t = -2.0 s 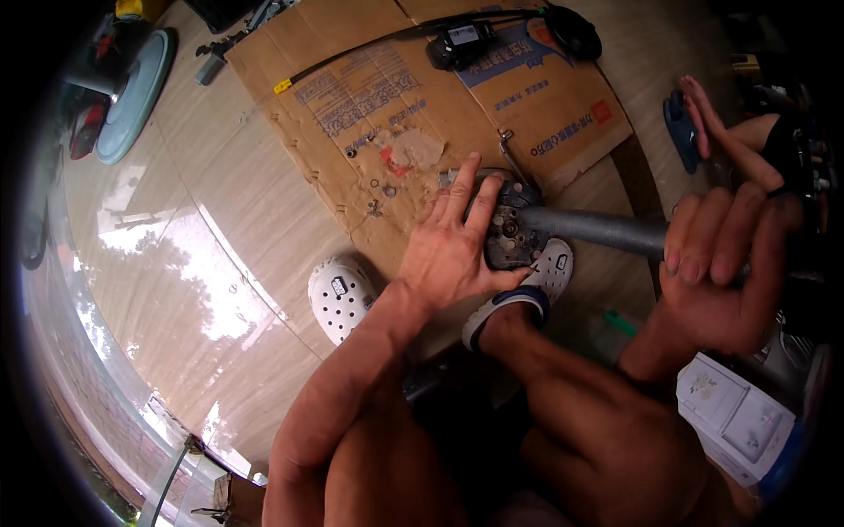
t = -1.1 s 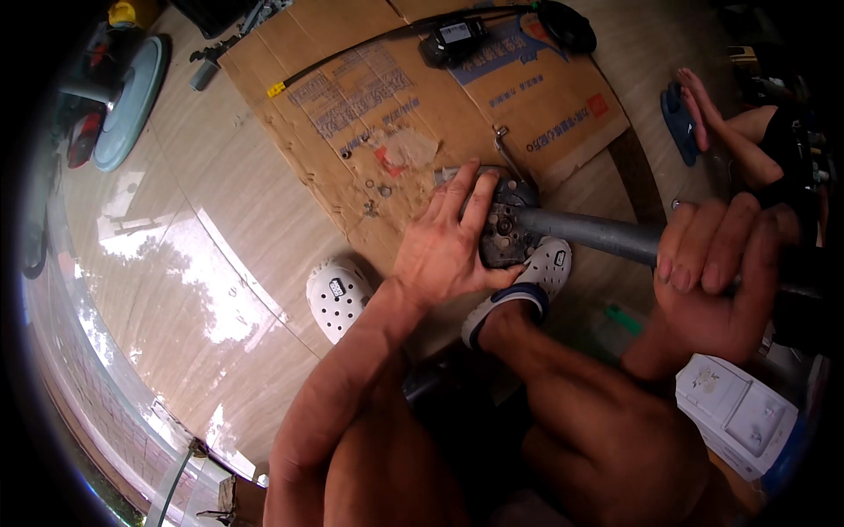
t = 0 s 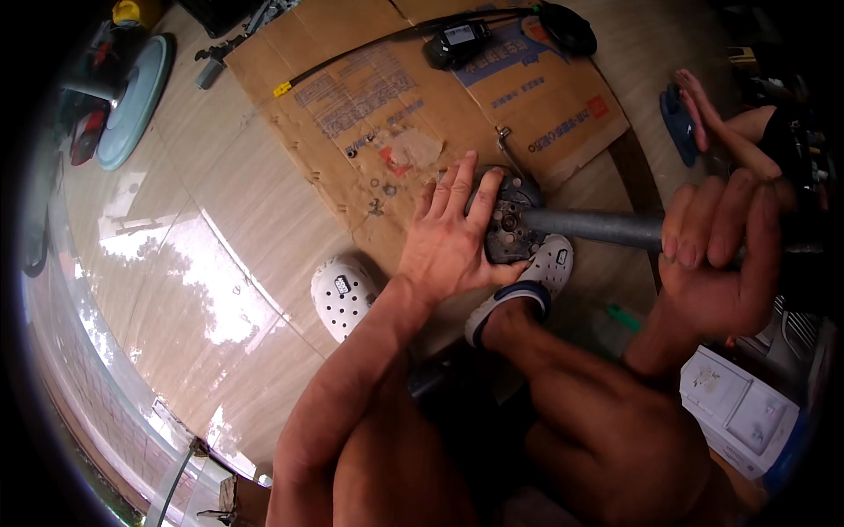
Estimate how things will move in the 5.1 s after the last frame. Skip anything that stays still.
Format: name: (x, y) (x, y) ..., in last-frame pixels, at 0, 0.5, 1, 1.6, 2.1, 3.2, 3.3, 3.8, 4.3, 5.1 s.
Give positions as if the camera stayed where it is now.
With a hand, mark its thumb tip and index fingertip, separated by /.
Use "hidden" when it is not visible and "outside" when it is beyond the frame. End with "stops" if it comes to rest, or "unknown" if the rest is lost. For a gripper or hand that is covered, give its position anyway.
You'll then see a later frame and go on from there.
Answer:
ball-peen hammer with gray metal handle: (646, 232) (657, 230) (677, 241) (642, 230) (648, 224) (624, 233) (626, 237) (623, 237) (642, 234) (610, 238)
right hand: (773, 207)/(749, 242) (779, 214)/(753, 256) (801, 230)/(777, 266) (764, 206)/(744, 240) (768, 186)/(747, 224) (763, 206)/(736, 248) (760, 212)/(730, 256) (768, 212)/(733, 265) (773, 194)/(751, 230) (594, 275)/(602, 242)

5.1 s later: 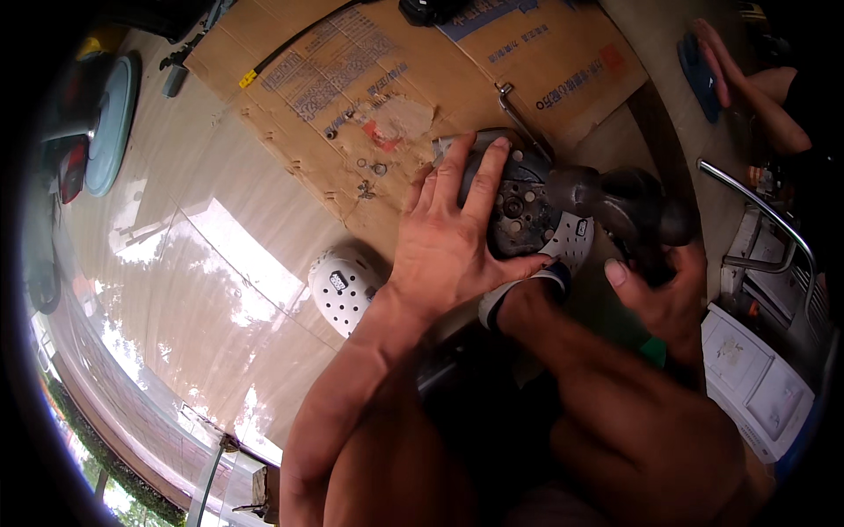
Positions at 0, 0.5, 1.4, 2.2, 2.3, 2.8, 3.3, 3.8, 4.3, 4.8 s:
ball-peen hammer with gray metal handle: (630, 221) (608, 246) (609, 245) (599, 248) (600, 238) (589, 216) stops
right hand: (611, 267)/(622, 225) (597, 278)/(618, 232) (598, 277)/(615, 233) (591, 276)/(609, 228) (592, 265)/(607, 220) (588, 249)/(600, 209) stops

